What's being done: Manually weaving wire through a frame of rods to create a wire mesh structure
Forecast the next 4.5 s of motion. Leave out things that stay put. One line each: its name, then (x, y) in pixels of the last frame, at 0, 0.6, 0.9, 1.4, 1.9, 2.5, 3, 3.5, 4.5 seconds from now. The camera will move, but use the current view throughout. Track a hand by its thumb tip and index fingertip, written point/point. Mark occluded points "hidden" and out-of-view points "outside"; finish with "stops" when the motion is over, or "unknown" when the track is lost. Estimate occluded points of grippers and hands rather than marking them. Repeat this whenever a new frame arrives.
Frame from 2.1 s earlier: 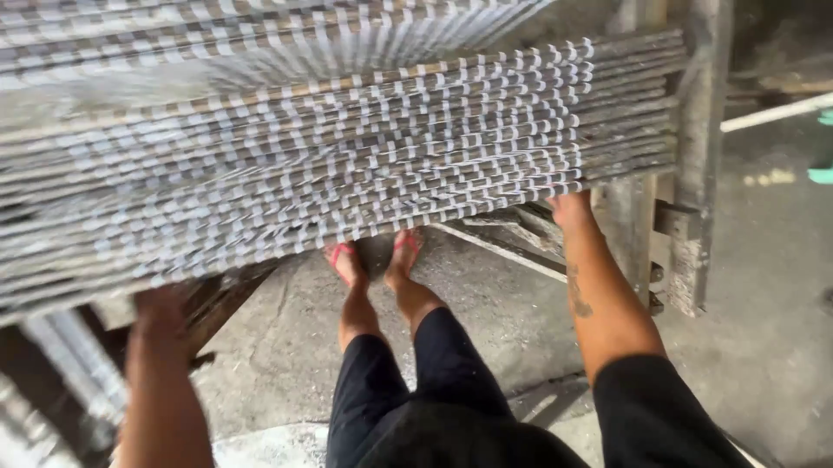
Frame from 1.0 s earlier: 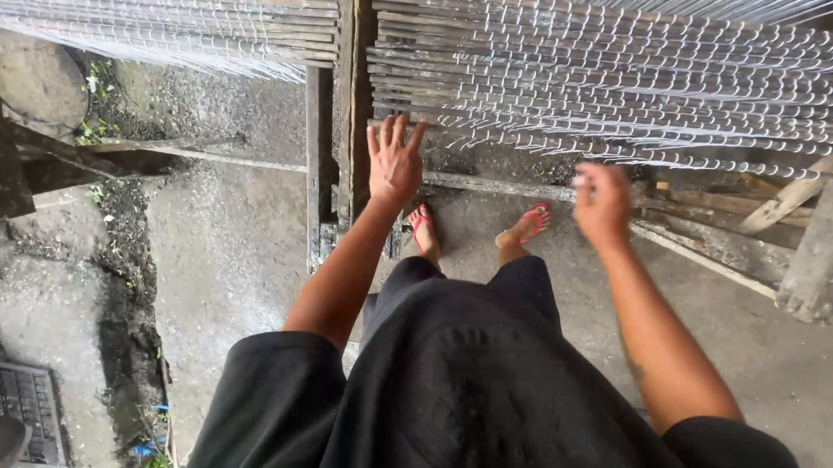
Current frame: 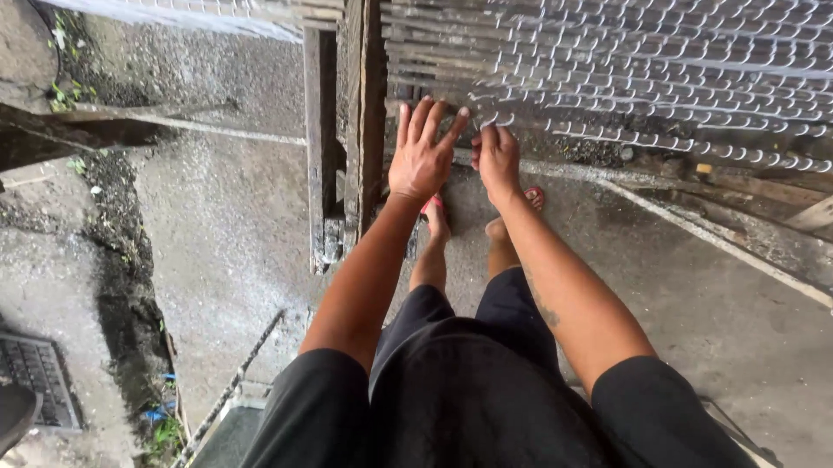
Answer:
right hand: (484, 129)/(473, 142) (480, 125)/(475, 144) (497, 139)/(496, 138) (538, 130)/(524, 128) (516, 128)/(507, 152) (504, 210)/(496, 224) (576, 137)/(571, 128) (557, 135)/(544, 156) (584, 147)/(575, 160)

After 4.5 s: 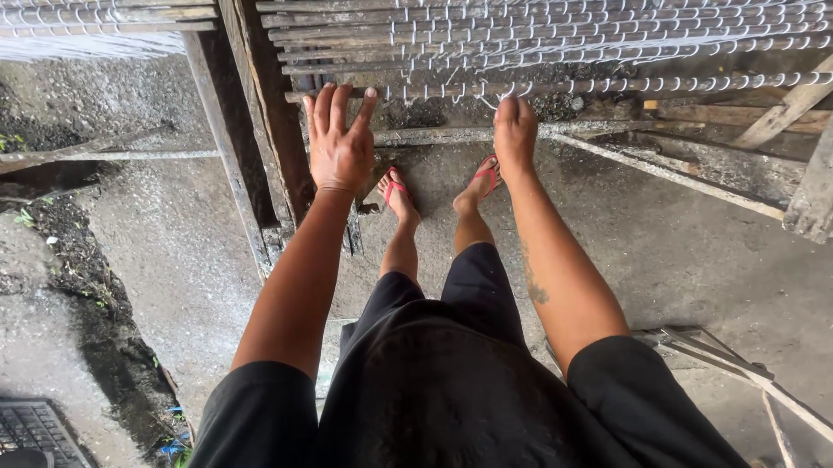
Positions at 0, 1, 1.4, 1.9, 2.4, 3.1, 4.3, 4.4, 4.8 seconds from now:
wooden rod with white strands: (560, 88) (561, 89) (566, 87) (565, 87) (593, 87) (608, 84) (612, 89) stops
left hand: (358, 126)/(371, 92) (357, 126)/(372, 92) (356, 124)/(374, 89) (357, 124)/(373, 89) (359, 127)/(372, 88) (378, 153)/(376, 91) (381, 165)/(373, 100) stops
right hand: (507, 106)/(500, 120) (506, 96)/(503, 111) (572, 87)/(566, 80) (544, 101)/(535, 111) (573, 117)/(574, 113) (573, 102)/(562, 121) (597, 103)/(585, 117) (597, 102)/(584, 120) (610, 97)/(599, 119)

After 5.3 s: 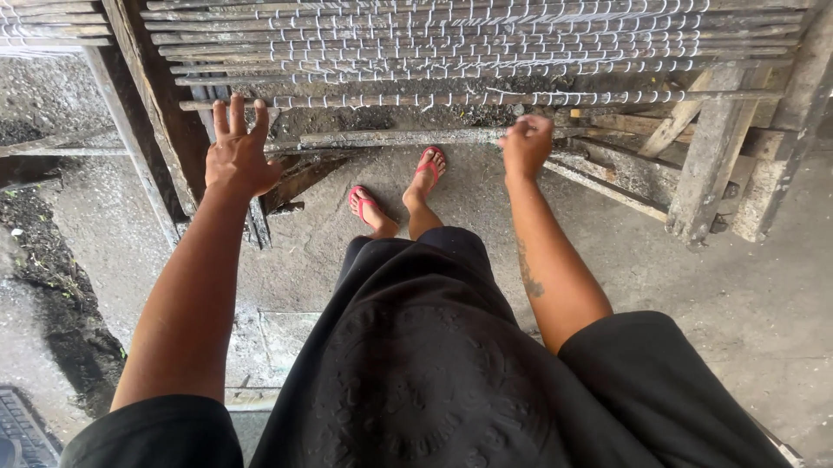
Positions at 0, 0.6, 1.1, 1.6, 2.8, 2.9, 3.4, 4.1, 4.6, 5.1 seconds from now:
wooden rod with white strands: (482, 99) (478, 101) (472, 99) (473, 95) (470, 97) (470, 97) (466, 96) stops
right hand: (519, 118)/(523, 113) (516, 109)/(508, 119) (505, 126)/(515, 119) (575, 127)/(587, 104) (545, 131)/(552, 92) (541, 134)/(545, 92) (578, 132)/(603, 89) (576, 132)/(584, 88) (585, 131)/(597, 86) (598, 133)/(611, 87)

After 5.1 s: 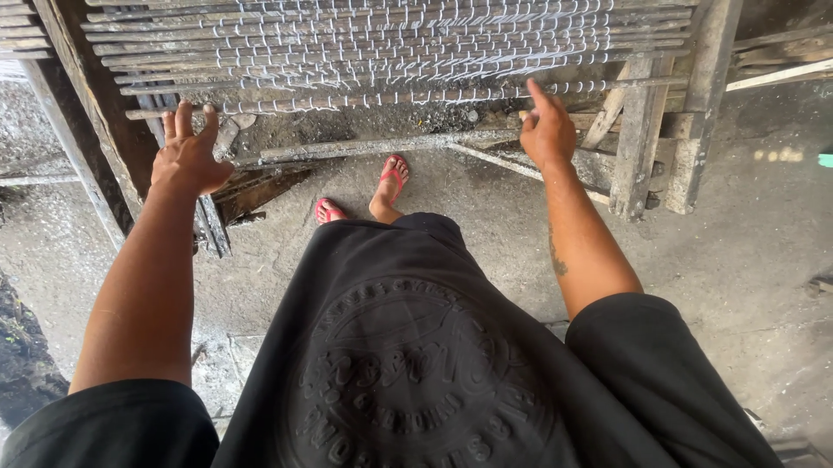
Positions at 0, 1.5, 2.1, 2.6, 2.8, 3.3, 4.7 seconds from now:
wooden rod with white strands: (410, 97) (407, 97) (429, 98) (418, 129) (425, 123) stops
wooden rod with white strands: (407, 73) (407, 73) (407, 73) (407, 73) (407, 73) (409, 86) (390, 103)
left hand: (220, 169)/(212, 102) (221, 169)/(211, 101) (217, 164)/(205, 111) (208, 183)/(204, 138) (179, 149)/(169, 99) (161, 143)/(167, 93) (174, 158)/(179, 113)
right hand: (534, 118)/(541, 75) (587, 117)/(599, 73) (592, 120)/(604, 78) (568, 140)/(577, 99) (444, 112)/(444, 69) (414, 114)/(413, 74) (244, 139)/(235, 99)

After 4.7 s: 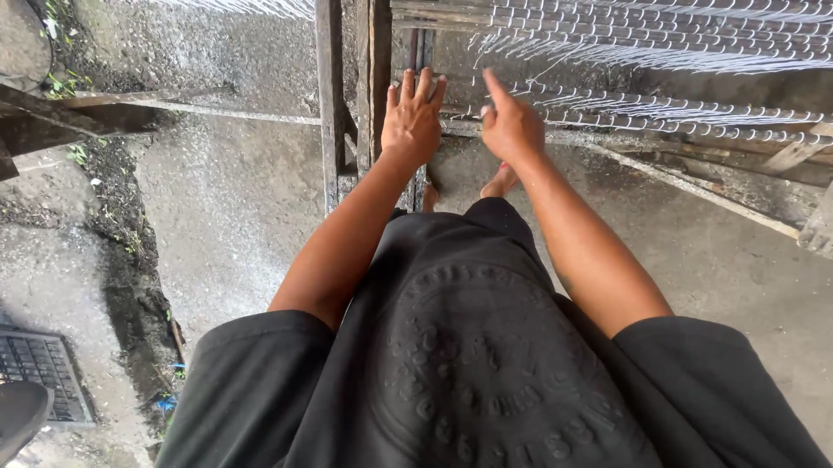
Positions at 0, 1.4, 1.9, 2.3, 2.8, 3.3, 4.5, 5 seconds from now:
left hand: (427, 117)/(444, 76) (416, 128)/(444, 77) stops
right hand: (489, 111)/(493, 70) (506, 104)/(509, 68) (551, 105)/(569, 77) (566, 109)/(584, 81) (564, 114)/(572, 83) (559, 110)/(564, 79) (578, 118)/(589, 86) (592, 116)/(602, 84)

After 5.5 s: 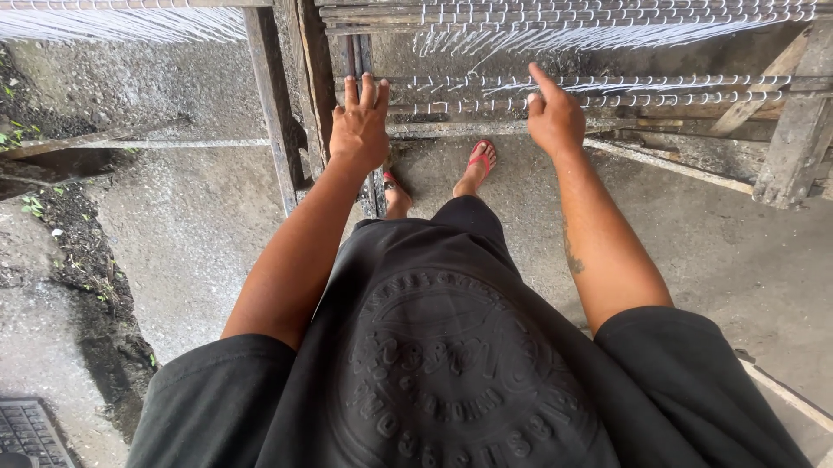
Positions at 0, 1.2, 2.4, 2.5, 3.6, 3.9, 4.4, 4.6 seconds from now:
left hand: (365, 132)/(385, 79) (368, 130)/(383, 79) (392, 138)/(394, 84) stops
right hand: (536, 98)/(538, 64) (584, 98)/(595, 66) (612, 101)/(612, 72) (613, 102)/(616, 74) (622, 107)/(620, 74) (639, 104)/(644, 75) (643, 106)/(644, 77) (636, 108)/(635, 77)

